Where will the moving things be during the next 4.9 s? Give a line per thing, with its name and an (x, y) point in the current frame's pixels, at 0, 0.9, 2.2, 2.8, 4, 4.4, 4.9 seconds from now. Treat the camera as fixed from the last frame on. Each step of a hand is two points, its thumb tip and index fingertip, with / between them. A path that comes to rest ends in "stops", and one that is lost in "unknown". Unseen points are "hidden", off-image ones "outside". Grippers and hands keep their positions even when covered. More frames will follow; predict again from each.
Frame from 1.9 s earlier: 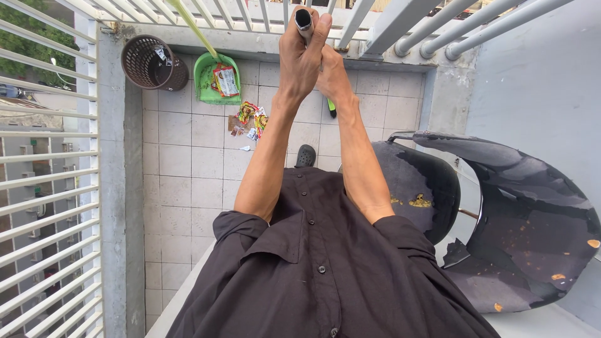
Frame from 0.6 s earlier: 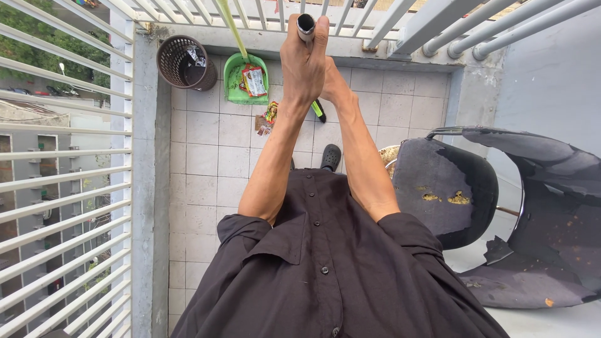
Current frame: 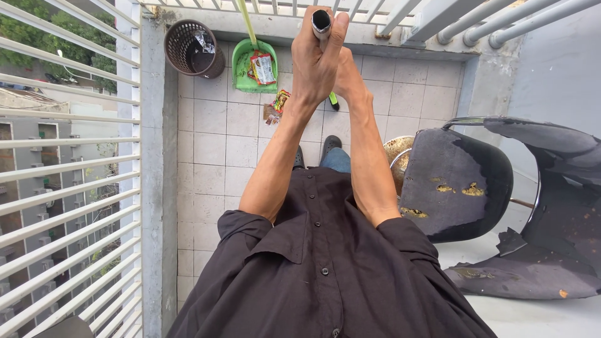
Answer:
broom with metal handle and green head: (321, 31) (331, 18) (305, 47) (295, 29) (233, 76) (233, 84) (237, 98)
left hand: (343, 21)/(334, 36) outside/(347, 15) (325, 41)/(321, 42) (312, 13)/(307, 28) (220, 72)/(223, 75) (217, 83)/(222, 87) (225, 100)/(226, 101)
right hand: (314, 59)/(317, 53) (323, 46)/(326, 37) (301, 69)/(298, 61) (302, 64)/(302, 54) (247, 89)/(253, 88) (239, 92)/(245, 92) (238, 107)/(246, 94)

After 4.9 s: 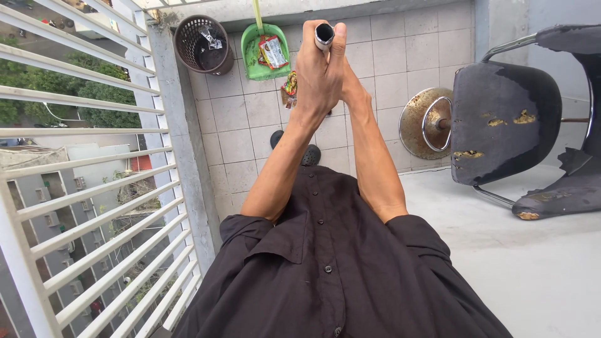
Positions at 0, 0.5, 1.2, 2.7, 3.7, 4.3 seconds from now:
broom with metal handle and green head: (324, 42) (322, 47) (306, 42) (221, 44) (248, 71) (257, 98)
left hand: (341, 29)/(333, 36) (342, 40)/(338, 48) (326, 37)/(316, 53) (210, 38)/(211, 51) (239, 80)/(238, 88) (262, 112)/(258, 120)
right hand: (311, 63)/(315, 48) (307, 75)/(311, 64) (305, 77)/(309, 77) (235, 75)/(240, 82) (246, 98)/(253, 94) (254, 122)/(258, 118)

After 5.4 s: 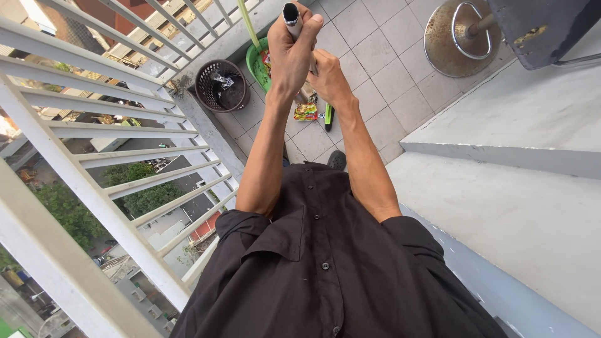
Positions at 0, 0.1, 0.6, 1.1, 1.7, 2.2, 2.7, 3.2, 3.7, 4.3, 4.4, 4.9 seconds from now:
broom with metal handle and green head: (295, 27) (293, 23) (280, 13) (252, 11) (255, 12) (283, 16) (314, 28) (326, 26) (295, 2) outside outside outside
pile of colorful snack wrappers: (305, 110) (303, 109) (293, 103) (280, 104) (281, 107) (300, 113) (300, 113) (300, 113) (292, 104) (276, 96) (273, 96) (265, 95)
left hand: (316, 18)/(309, 33) (314, 15)/(307, 29) (294, 1)/(288, 16) outside/(255, 18) outside/(256, 16) (295, 2)/(288, 22) (333, 22)/(325, 39) (349, 23)/(337, 38) outside/(302, 8) outside outside outside
right hand: (303, 67)/(311, 67) (301, 64)/(308, 65) (286, 57)/(291, 54) (263, 60)/(266, 54) (264, 63)/(269, 56) (282, 66)/(288, 57) (308, 75)/(311, 67) (317, 70)/(320, 67) (296, 52)/(302, 52) (268, 40)/(270, 30) (262, 38)/(265, 28) (242, 35)/(249, 25)

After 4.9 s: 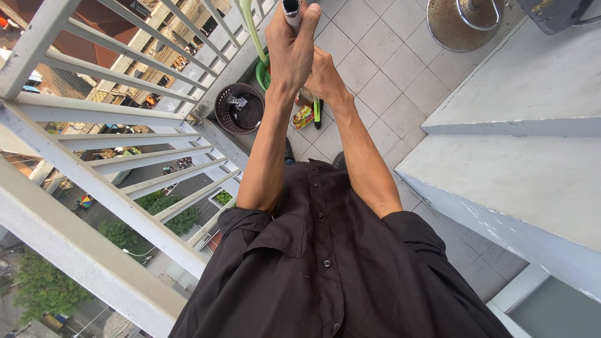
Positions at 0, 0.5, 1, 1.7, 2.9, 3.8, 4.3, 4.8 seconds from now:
broom with metal handle and green head: (293, 19) (306, 27) (306, 28) (287, 17) (285, 22) (310, 42) (327, 67) (316, 67)
pile of colorful snack wrappers: (302, 115) (305, 117) (306, 117) (294, 114) (287, 117) (309, 111) (309, 121) (310, 131)
left hand: (313, 8)/(306, 29) (327, 14)/(318, 34) (328, 21)/(322, 39) (308, 8)/(299, 23) (298, 9)/(292, 30) (338, 36)/(330, 54) (362, 67)/(351, 83) (350, 69)/(335, 89)
right hand: (289, 69)/(295, 58) (301, 71)/(304, 60) (308, 72)/(313, 74) (288, 62)/(293, 57) (278, 65)/(284, 62) (304, 84)/(310, 80) (317, 101)/(322, 95) (308, 106)/(315, 103)

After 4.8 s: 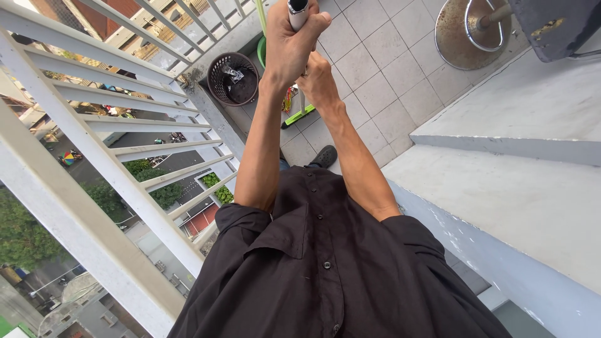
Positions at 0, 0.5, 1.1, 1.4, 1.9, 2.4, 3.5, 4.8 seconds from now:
broom with metal handle and green head: (298, 18) outside outside (295, 7) (301, 11) (313, 17) outside outside
pile of colorful snack wrappers: (288, 98) (275, 87) (283, 78) (290, 75) (298, 84) (306, 88) (285, 66) (270, 57)
left hand: (325, 15)/(307, 35) outside/(292, 9) outside/(296, 8) (317, 1)/(300, 18) (328, 6)/(317, 25) (340, 13)/(333, 32) outside outside
right hand: (289, 67)/(297, 65) (277, 48)/(284, 49) (285, 39)/(289, 36) (294, 35)/(296, 27) (300, 44)/(304, 41) (304, 63)/(311, 65) (284, 25)/(288, 20) (281, 18)/(289, 19)

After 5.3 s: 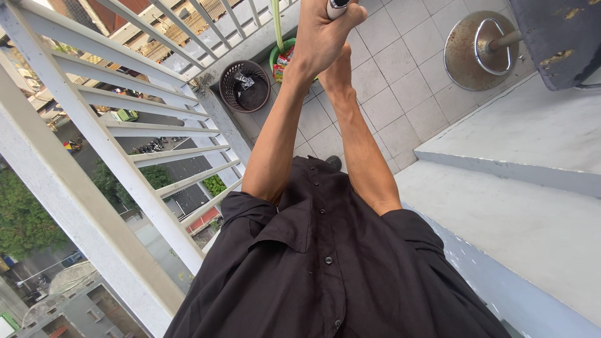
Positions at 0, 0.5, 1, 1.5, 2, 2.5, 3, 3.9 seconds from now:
broom with metal handle and green head: (335, 10) (348, 27) (349, 45) (341, 9) outside outside outside outside
left hand: (360, 11)/(344, 26) (377, 28)/(363, 51) (377, 48)/(365, 66) (365, 9)/(353, 20) outside outside outside outside
right hand: (309, 47)/(318, 47) (327, 64)/(334, 64) (332, 81)/(335, 79) (323, 53)/(327, 48) (304, 18)/(309, 16) (294, 3)/outside (313, 12)/(317, 11) (317, 29)/(321, 26)

